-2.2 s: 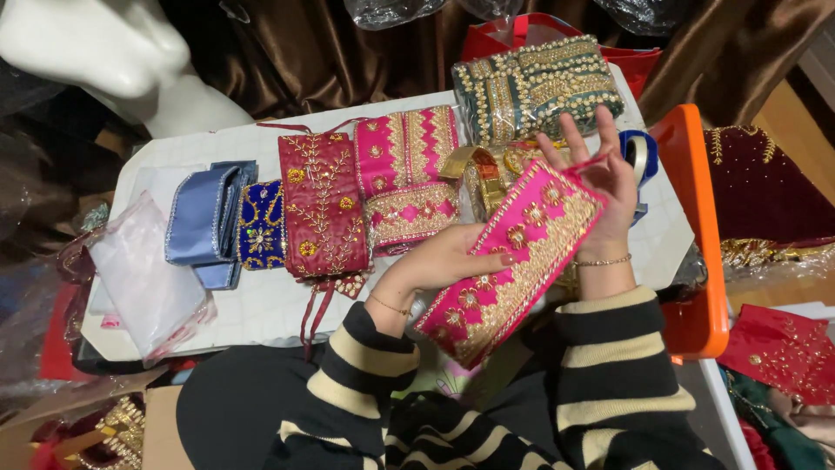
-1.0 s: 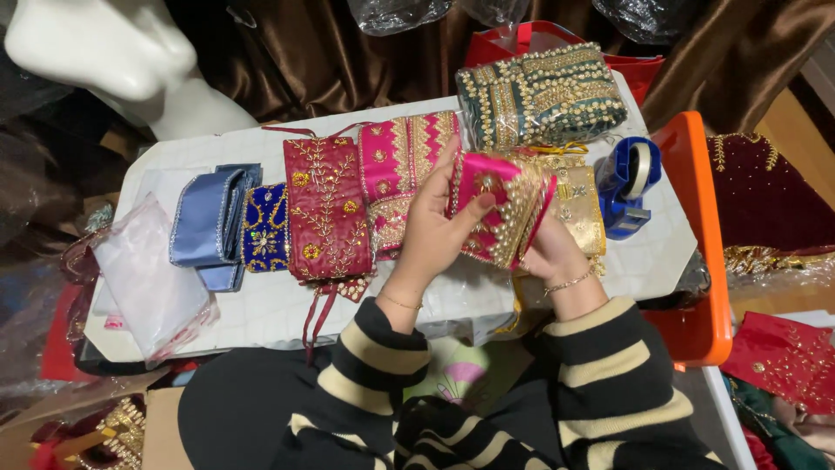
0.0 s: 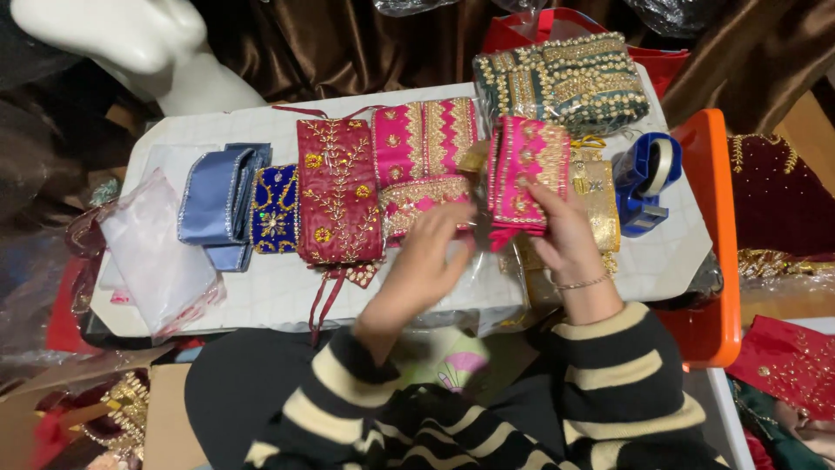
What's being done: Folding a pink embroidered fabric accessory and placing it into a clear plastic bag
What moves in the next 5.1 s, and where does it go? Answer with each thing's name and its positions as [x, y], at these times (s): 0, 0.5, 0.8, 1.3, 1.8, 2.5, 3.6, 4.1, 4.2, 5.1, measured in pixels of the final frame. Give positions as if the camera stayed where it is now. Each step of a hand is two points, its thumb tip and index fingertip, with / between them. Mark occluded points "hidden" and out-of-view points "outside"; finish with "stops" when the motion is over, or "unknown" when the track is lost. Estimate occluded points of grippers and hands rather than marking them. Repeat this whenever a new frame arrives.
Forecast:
pink gold-embroidered fabric belt: [527, 175] [535, 211] [545, 238] [540, 251] [500, 313] [463, 308] [415, 150] [421, 143] [420, 143] [417, 157]
clear plastic bag: [450, 235] [431, 245] [415, 261] [424, 254] [393, 254] [350, 256] [313, 194] [301, 156] [295, 153] [388, 195]
left hand: [467, 245]/[473, 213] [441, 297]/[443, 295] [439, 283]/[430, 283] [431, 280]/[440, 271] [445, 256]/[443, 239] [405, 252]/[431, 221] [443, 271]/[475, 246] [441, 269]/[469, 247] [438, 266]/[468, 246] [414, 266]/[410, 260]
right hand: [533, 187]/[541, 173] [549, 222]/[549, 208] [562, 246]/[556, 227] [557, 260]/[548, 242] [519, 321]/[508, 294] [482, 312]/[465, 299] [415, 134]/[442, 130] [427, 136]/[441, 117] [429, 133]/[444, 115] [430, 159]/[438, 165]

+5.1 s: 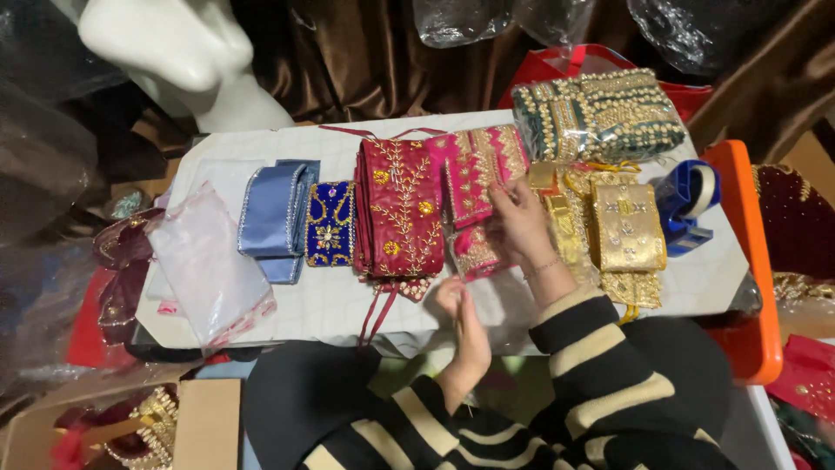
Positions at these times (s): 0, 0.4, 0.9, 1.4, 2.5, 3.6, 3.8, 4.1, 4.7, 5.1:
pink gold-embroidered fabric belt: [472, 187] [488, 206] [525, 258] [521, 281] [510, 264] [483, 209] [478, 195] [465, 190] [463, 177] [466, 172]
clear plastic bag: [488, 225] [492, 227] [499, 236] [497, 237] [493, 236] [490, 228] [486, 221] [487, 214] [486, 204] [487, 198]
rolled pink gold-embroidered belt: [478, 249] [470, 256] [466, 243] [470, 252] [460, 252] hidden hidden hidden hidden hidden
left hand: [466, 292]/[461, 287] [471, 259]/[441, 255] [466, 265]/[444, 257] [471, 269]/[447, 254] [471, 299]/[451, 264] [500, 287]/[520, 255] [507, 284]/[526, 262] [518, 272]/[531, 253] [521, 273]/[537, 258] [522, 271]/[538, 257]
right hand: [486, 190]/[492, 195] [500, 225]/[512, 215] [518, 283]/[519, 230] [530, 279]/[515, 265] [511, 245]/[516, 189] [495, 209]/[508, 173] [486, 204]/[494, 168] [455, 168]/[475, 169] [477, 174]/[479, 149] [474, 165]/[482, 137]

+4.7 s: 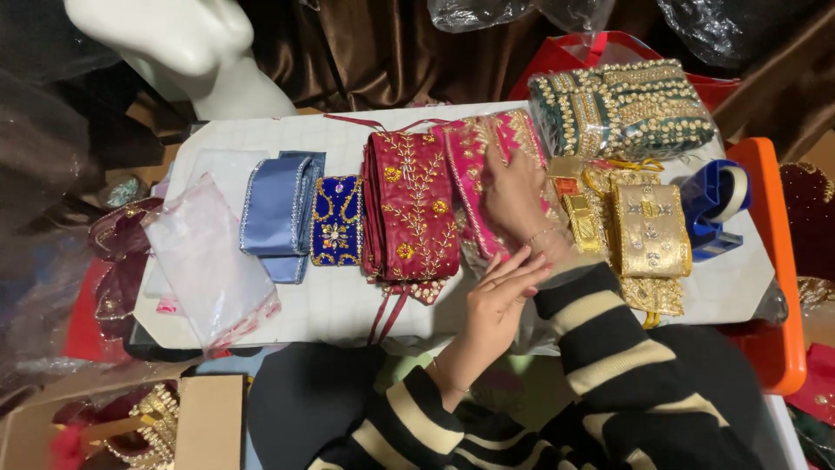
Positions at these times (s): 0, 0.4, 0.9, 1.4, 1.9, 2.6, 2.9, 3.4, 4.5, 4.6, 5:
pink gold-embroidered fabric belt: [475, 180] [478, 175] [486, 168] [514, 220] [514, 220] [514, 220] [514, 220] [514, 220] [499, 233] [501, 234] [552, 233]
clear plastic bag: [501, 211] [502, 204] [509, 211] [515, 232] [522, 239] [511, 251] [509, 253] [510, 259] [504, 256] [509, 257] [552, 253]
rolled pink gold-embroidered belt: hidden hidden hidden [565, 227] [565, 227] [565, 227] [565, 227] [565, 227] [549, 240] [553, 242] hidden
left hand: [537, 286]/[554, 271] [538, 283]/[556, 269] [541, 296]/[558, 287] [519, 295]/[538, 280] [522, 350]/[542, 328] [447, 300]/[461, 269] [479, 310]/[488, 275] [481, 341]/[492, 335] [463, 312]/[464, 313] [465, 316]/[454, 296] [482, 249]/[472, 234]
right hand: [487, 174]/[489, 147] [484, 163]/[493, 134] [479, 224]/[484, 190] [527, 294]/[501, 245] [566, 356]/[546, 357] [582, 308]/[554, 278] [582, 311]/[570, 301] [593, 327]/[590, 321] [559, 319]/[575, 286] [581, 303]/[594, 265] [662, 216]/[677, 196]

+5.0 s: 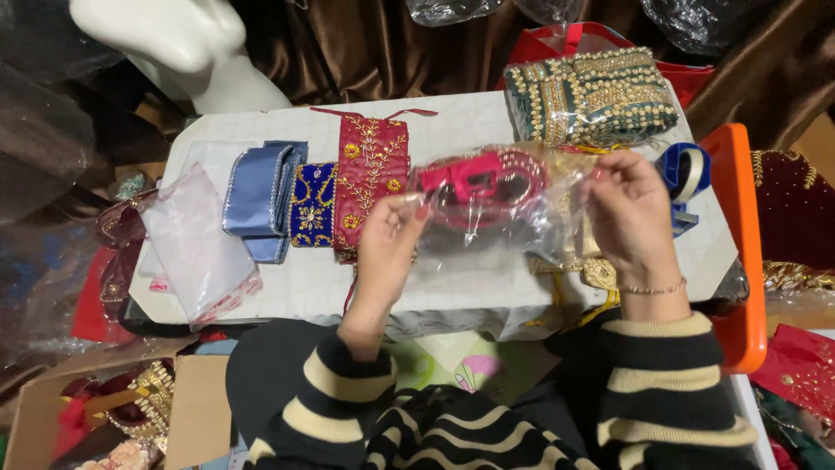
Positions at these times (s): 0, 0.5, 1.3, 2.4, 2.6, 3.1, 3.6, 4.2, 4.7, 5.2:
pink gold-embroidered fabric belt: [478, 185] [479, 204] [462, 162] [471, 165] [472, 170] [481, 177] [479, 178] [480, 186] [484, 191] [487, 195]
clear plastic bag: [493, 211] [492, 197] [476, 152] [488, 135] [492, 139] [503, 139] [505, 147] [491, 164] [494, 198] [495, 212]
left hand: [426, 208]/[421, 196] [394, 137]/[370, 130] [389, 115]/[383, 99] [377, 61]/[382, 54] [375, 61]/[376, 58] [422, 137]/[390, 56] [429, 125]/[430, 110] [427, 127]/[430, 96] [434, 162]/[441, 153] [431, 196]/[437, 202]
right hand: [593, 175]/[606, 156] [623, 117]/[614, 100] [575, 67]/[567, 80] [616, 36]/[602, 45] [635, 29]/[626, 37] [668, 34]/[652, 41] [600, 124]/[579, 50] [562, 127]/[545, 121] [581, 158]/[556, 146] [579, 183]/[562, 184]

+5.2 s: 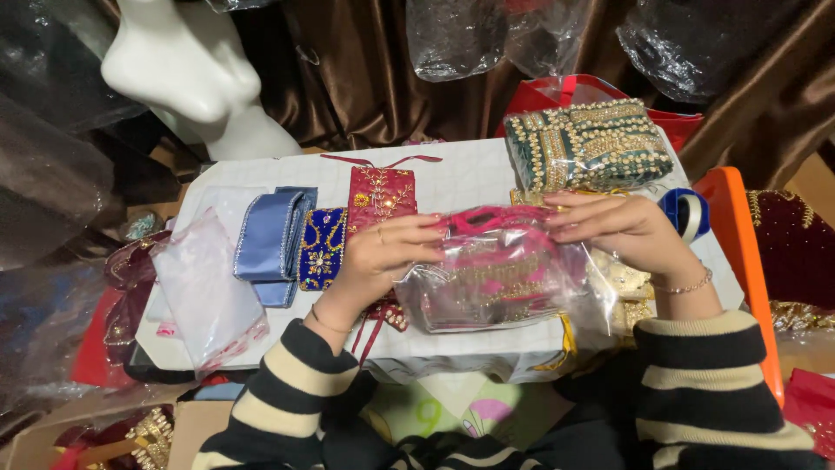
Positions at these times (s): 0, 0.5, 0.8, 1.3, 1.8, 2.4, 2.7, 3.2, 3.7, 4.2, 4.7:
pink gold-embroidered fabric belt: [491, 258] [488, 257] [485, 240] [489, 253] [487, 264] [487, 259] [490, 258] [485, 253] stops
left hand: [435, 254]/[441, 259] [411, 265]/[430, 270] [375, 235]/[414, 261] [417, 283]/[408, 260] [424, 293]/[422, 278] [431, 301]/[421, 277] [425, 297]/[416, 271] [419, 287]/[422, 278] [418, 307]/[415, 291] [407, 298]/[396, 268] [430, 304]/[417, 303]
right hand: [580, 238]/[563, 239] [580, 233]/[581, 242] [593, 247]/[579, 243] [602, 246]/[596, 256] [613, 250]/[618, 220] [569, 289]/[569, 274] [573, 279]/[570, 269] [573, 269]/[573, 260] [574, 287]/[577, 280] [581, 278]/[576, 268] [581, 281]/[597, 263]

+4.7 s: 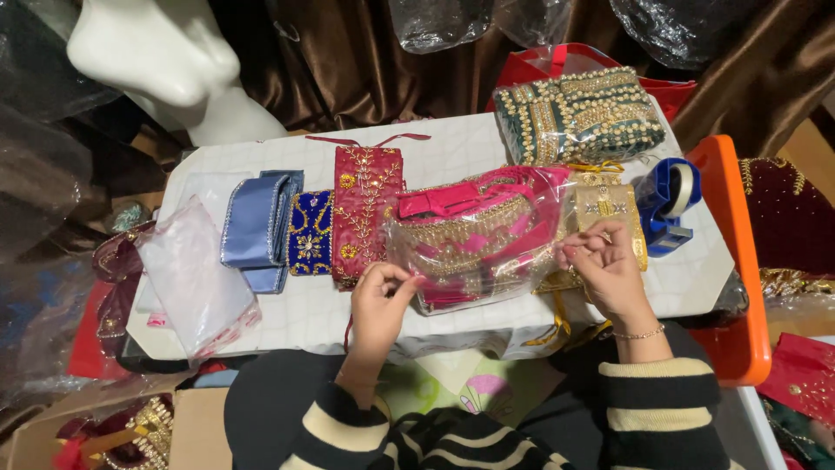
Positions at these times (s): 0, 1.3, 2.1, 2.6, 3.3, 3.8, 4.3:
left hand: [422, 281]/[408, 280] [421, 270]/[407, 268] [412, 270]/[405, 267] [399, 280]/[397, 265] [413, 286]/[407, 278] [397, 279]/[362, 212] [383, 212]/[375, 201]
right hand: [571, 250]/[587, 232] [552, 239]/[550, 238] [549, 238]/[549, 236] [561, 239]/[561, 234] [558, 252]/[558, 252] [551, 272]/[555, 276] [564, 272]/[571, 276]

